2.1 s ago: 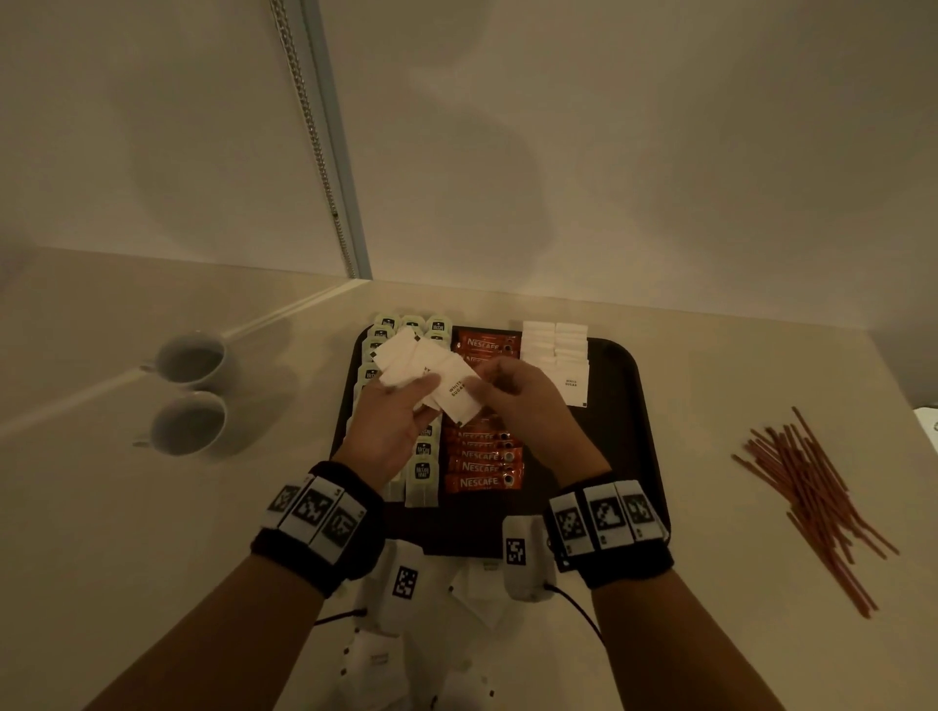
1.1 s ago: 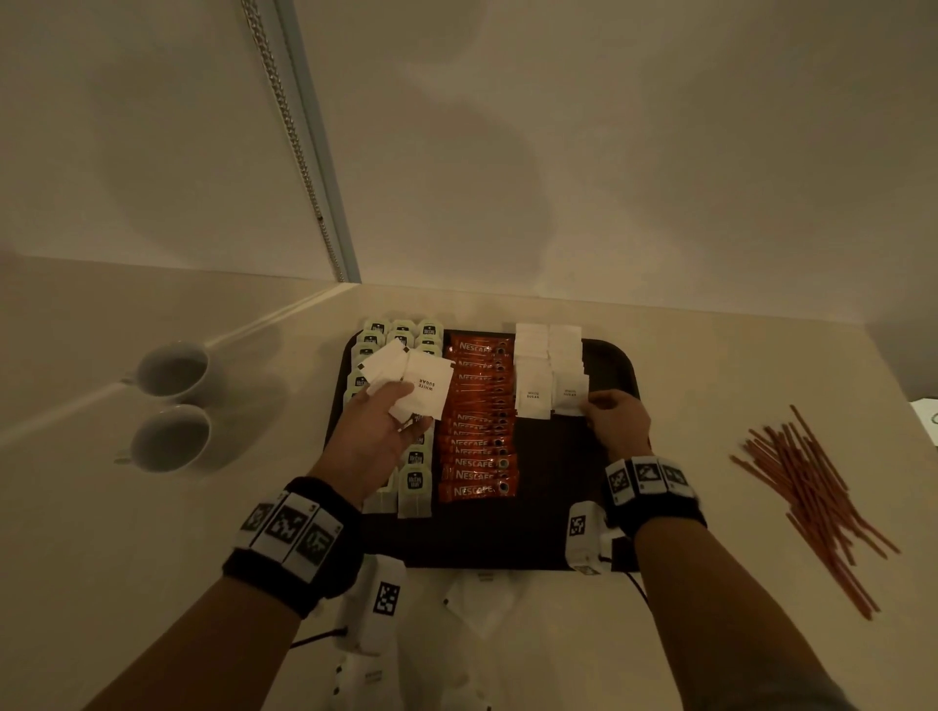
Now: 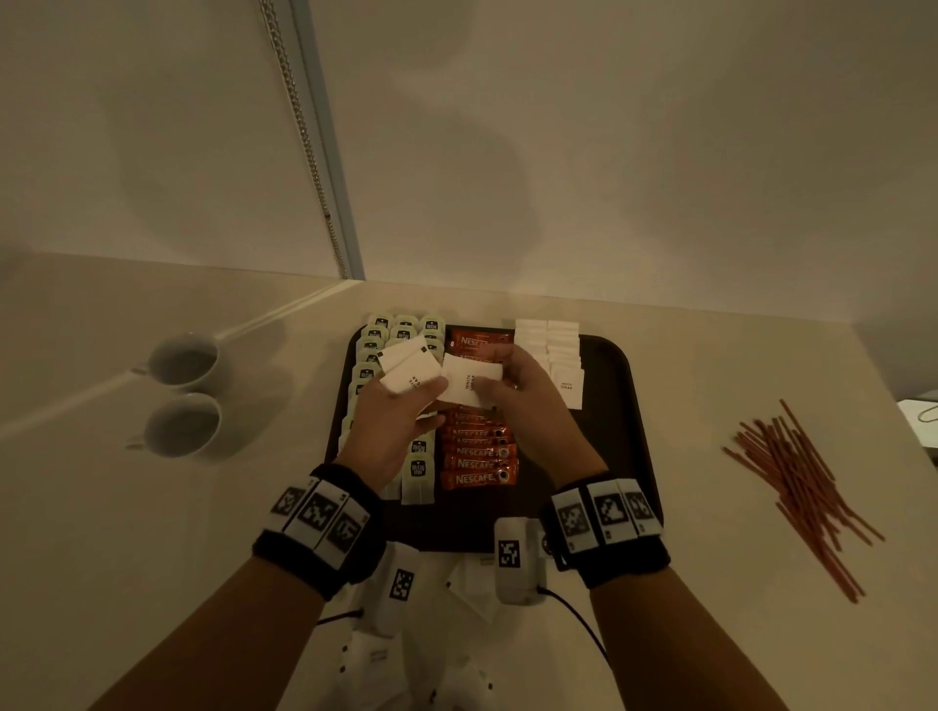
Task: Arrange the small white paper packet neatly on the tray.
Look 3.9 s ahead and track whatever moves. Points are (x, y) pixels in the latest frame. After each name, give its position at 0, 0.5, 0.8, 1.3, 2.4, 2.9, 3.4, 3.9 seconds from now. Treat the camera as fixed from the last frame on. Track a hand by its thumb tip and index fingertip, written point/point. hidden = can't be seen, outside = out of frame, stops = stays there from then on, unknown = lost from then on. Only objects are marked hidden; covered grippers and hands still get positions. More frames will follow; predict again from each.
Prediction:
white sugar packet: (469, 381) (551, 381) (541, 396) (533, 395) (532, 394) (532, 394) (532, 394) hidden
white sugar packet: (412, 374) (409, 380) (412, 378) (410, 370) (560, 374) (569, 397) stops
white sugar packet: hidden hidden hidden hidden (401, 375) (402, 375) (407, 370) (437, 375)
left hand: (441, 377)/(434, 359) (399, 370)/(407, 348) (403, 369)/(408, 346) (399, 366)/(402, 342) (398, 367)/(405, 355) (392, 365)/(400, 355) (414, 376)/(419, 359) (422, 370)/(434, 361)
right hand: (477, 378)/(478, 358) (560, 396)/(559, 388) (553, 407)/(556, 400) (548, 403)/(556, 408) (550, 395)/(552, 382) (585, 401)/(586, 396) (566, 382)/(579, 383) (458, 381)/(466, 368)

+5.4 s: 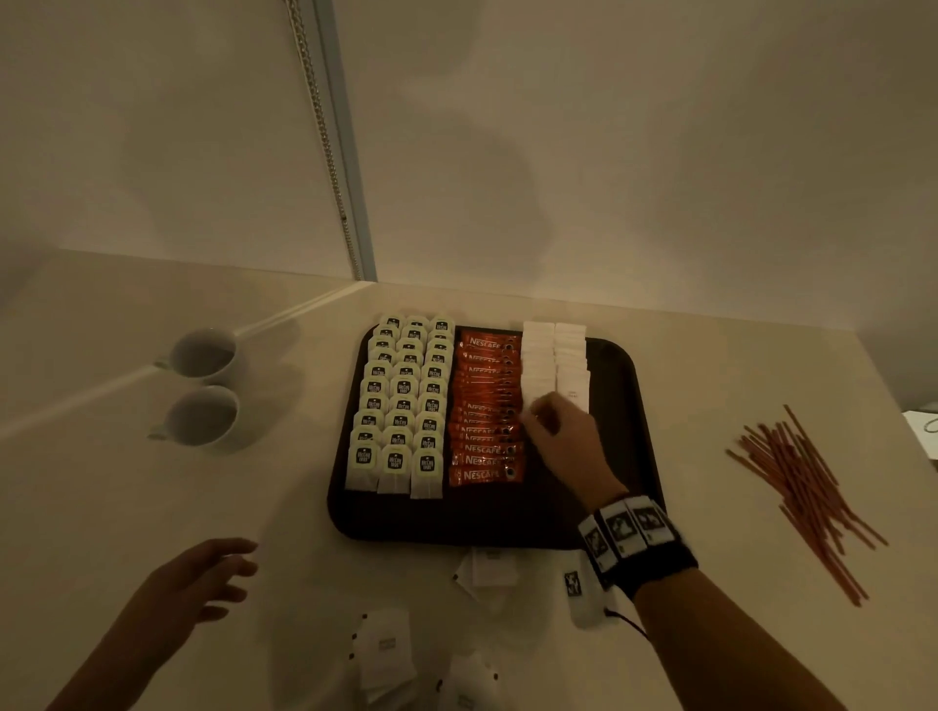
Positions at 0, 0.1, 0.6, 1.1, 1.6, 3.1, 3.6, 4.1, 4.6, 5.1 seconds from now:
small bunch of white sugar packets: (488, 576) (488, 576) (488, 576) (499, 598) (480, 677) hidden hidden hidden hidden hidden
bunch of white sugar packets: (469, 685) (469, 685) (469, 685) (469, 685) (478, 696) (461, 430) (473, 412) (449, 382) (440, 379) (421, 379)
white sugar packet: hidden hidden hidden hidden hidden hidden hidden (506, 372) (577, 359) (575, 400)
left hand: (233, 565)/(254, 559) (223, 577)/(246, 571) (160, 683)/(191, 671) outside outside/(140, 710) (441, 390)/(488, 406) (480, 410)/(489, 399) (479, 380)/(475, 360) (456, 374)/(451, 354) (436, 370)/(429, 348)
right hand: (523, 416)/(527, 416) (489, 492)/(483, 488) (479, 635)/(477, 581) (488, 642)/(489, 595) outside/(452, 660) (431, 471)/(464, 364) (499, 389)/(497, 384) (511, 390)/(516, 344) (593, 369)/(587, 363) (588, 408)/(588, 406)

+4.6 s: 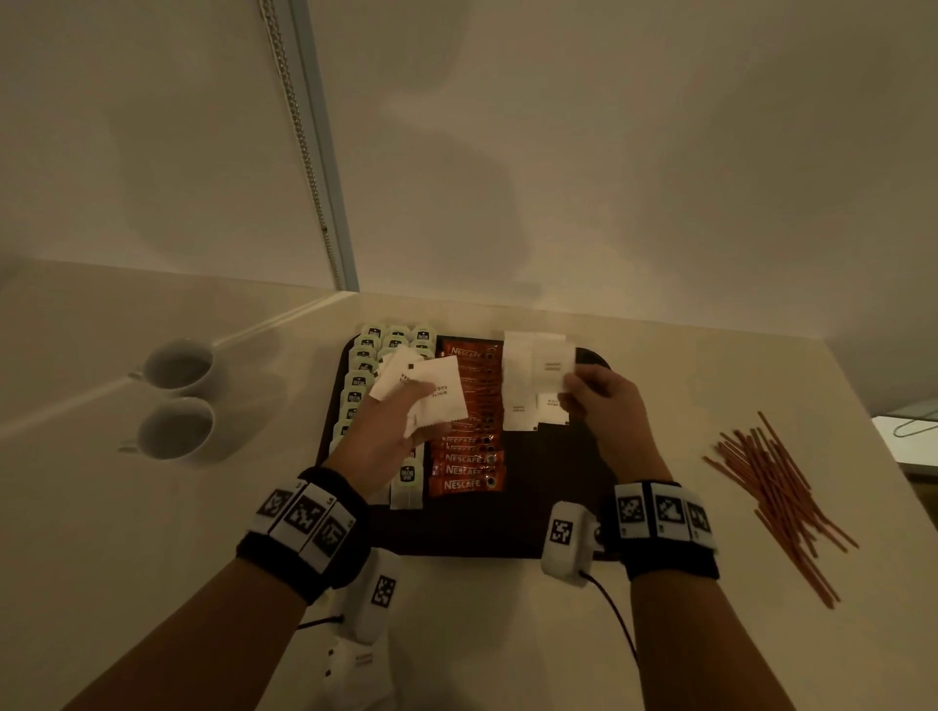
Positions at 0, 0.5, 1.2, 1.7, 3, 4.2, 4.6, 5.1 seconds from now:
bunch of white sugar packets: (419, 387) (402, 385) (414, 381) (401, 374) (399, 391) stops
white sugar packet: (553, 367) (555, 407) (561, 403) hidden hidden hidden hidden hidden
white sugar packet: (438, 390) (422, 386) (451, 391) (450, 405) (518, 414) stops
white sugar packet: hidden hidden hidden hidden (402, 384) (560, 397) (556, 418) (551, 419)
left hand: (434, 382)/(429, 362) (414, 378)/(408, 356) (439, 381)/(436, 364) (433, 380)/(428, 364) (390, 375)/(407, 367) (389, 370)/(420, 367) (393, 375)/(412, 363) (407, 381)/(410, 360)
right hand: (569, 376)/(564, 371) (568, 415)/(568, 413) (455, 361)/(447, 352) (453, 396)/(450, 388) (529, 414)/(540, 412) (574, 403)/(576, 400) (565, 422)/(571, 419) (545, 401)/(561, 400)

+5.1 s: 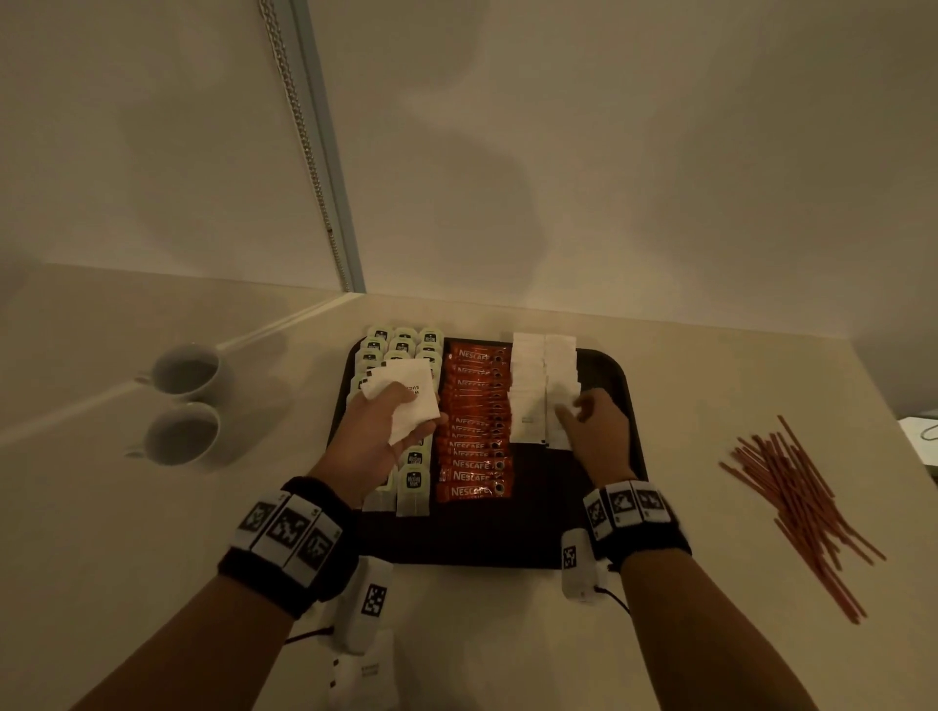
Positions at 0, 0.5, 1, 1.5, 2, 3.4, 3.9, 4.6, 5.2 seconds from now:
bunch of white sugar packets: (403, 396) (389, 388) (393, 388) (396, 409) (397, 408) (382, 401) (381, 400) (415, 400) (390, 377)
white sugar packet: (409, 391) (436, 380) (462, 404) (540, 435) (526, 430) stops
white sugar packet: hidden hidden hidden (397, 406) (399, 405) (567, 395) (566, 436) hidden hidden
white sugar packet: hidden hidden hidden hidden hidden (382, 401) (383, 399) (433, 401) (446, 409)
left hand: (413, 389)/(415, 368) (430, 394)/(418, 368) (421, 374)/(428, 371) (381, 394)/(406, 388) (387, 393)/(412, 385) (370, 376)/(402, 378) (365, 374)/(399, 377) (419, 384)/(433, 379) (431, 387)/(426, 373)
right hand: (556, 406)/(572, 405) (462, 370)/(464, 378) (482, 401)/(476, 399) (554, 441)/(558, 433) (541, 433)/(550, 431) (580, 400)/(576, 392) (577, 440)/(579, 435) (470, 375)/(469, 366) (447, 419)/(451, 400)

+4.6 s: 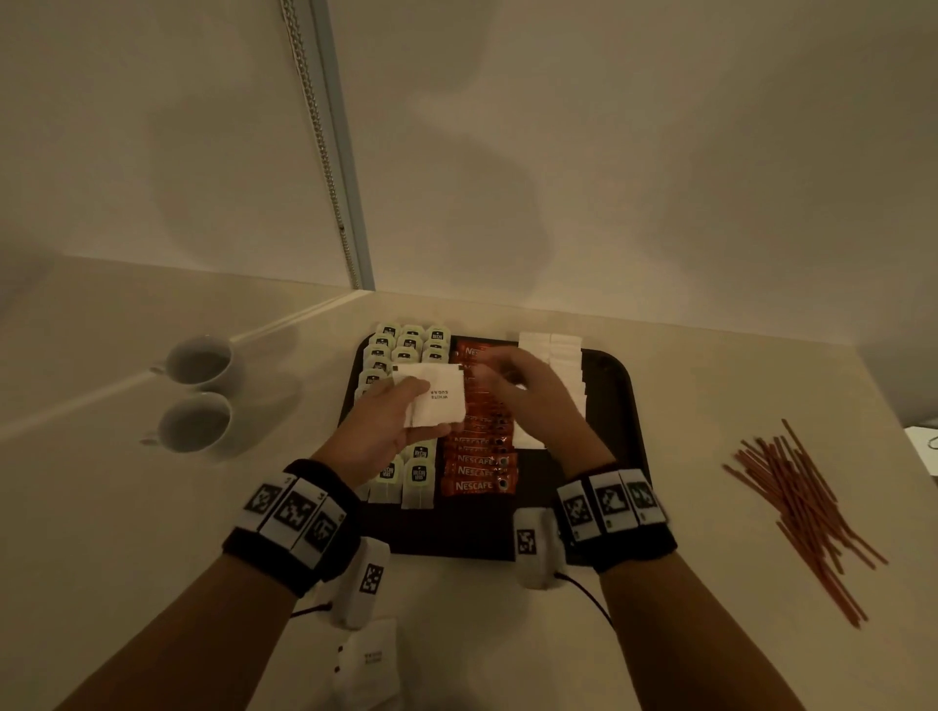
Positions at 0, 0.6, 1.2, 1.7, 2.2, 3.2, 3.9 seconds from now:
bunch of white sugar packets: (422, 393) (398, 371) (392, 395) (388, 396) (421, 404) (594, 426) (571, 442)
white sugar packet: (440, 394) (452, 403) (557, 430) (533, 436) stops
left hand: (427, 378)/(441, 373) (438, 380)/(434, 367) (388, 374)/(405, 373) (378, 376)/(398, 375) (419, 402)/(435, 386) (369, 457)/(383, 451) (209, 581)/(233, 575)
right hand: (476, 370)/(476, 361) (454, 412)/(458, 393) (570, 434)/(573, 428) (545, 436)/(552, 436) (475, 384)/(478, 381) (605, 430)/(603, 428) (580, 441)/(596, 438)

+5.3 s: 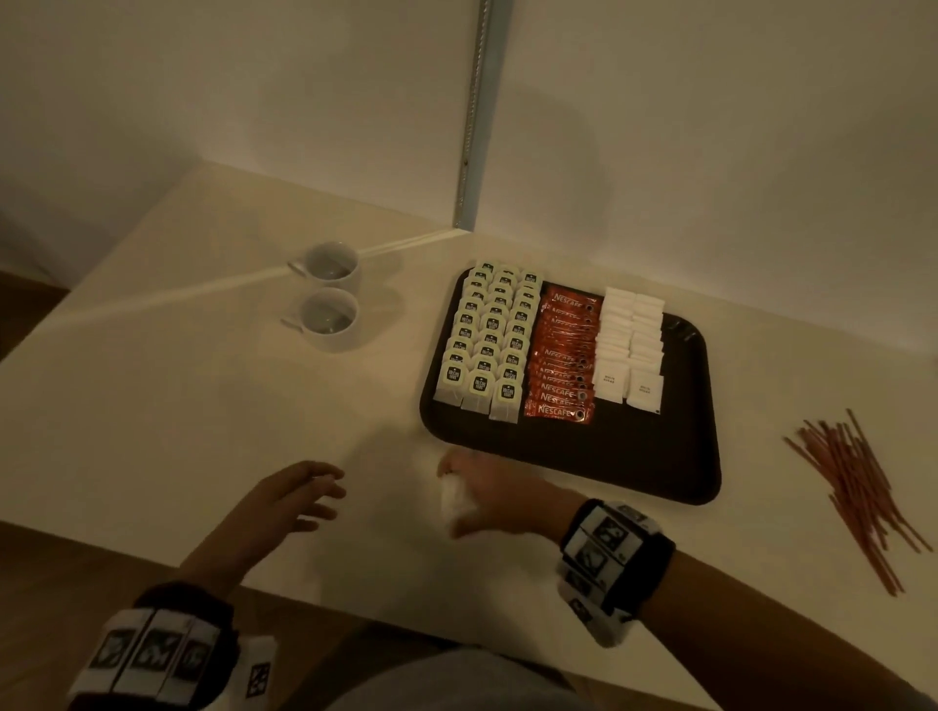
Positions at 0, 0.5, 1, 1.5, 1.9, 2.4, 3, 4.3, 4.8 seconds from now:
fanned stack of white sugar packets: (456, 498) (528, 340) (579, 307) (561, 305) (534, 311) (519, 314) (544, 316) (533, 328) (530, 329)
white sugar packet: hidden hidden (602, 306) (607, 328) (660, 362) (613, 392) stops
white sugar packet: hidden hidden hidden hidden (528, 315) (514, 317) (548, 321) (652, 406) (642, 399)
left hand: (334, 473)/(346, 475) (530, 325)/(551, 321) (591, 296)/(593, 287) (593, 310)/(584, 295) (529, 298)/(548, 302) (509, 297)/(521, 298) (542, 309)/(544, 304) (520, 314)/(553, 325) (521, 320)/(545, 321)
right hand: (449, 534)/(437, 474) (506, 383)/(504, 304) (619, 278)/(614, 283) (612, 320)/(603, 316) (670, 369)/(665, 359) (623, 396)/(627, 392) (603, 321)/(602, 327) (669, 408)/(667, 401) (659, 401)/(664, 401)

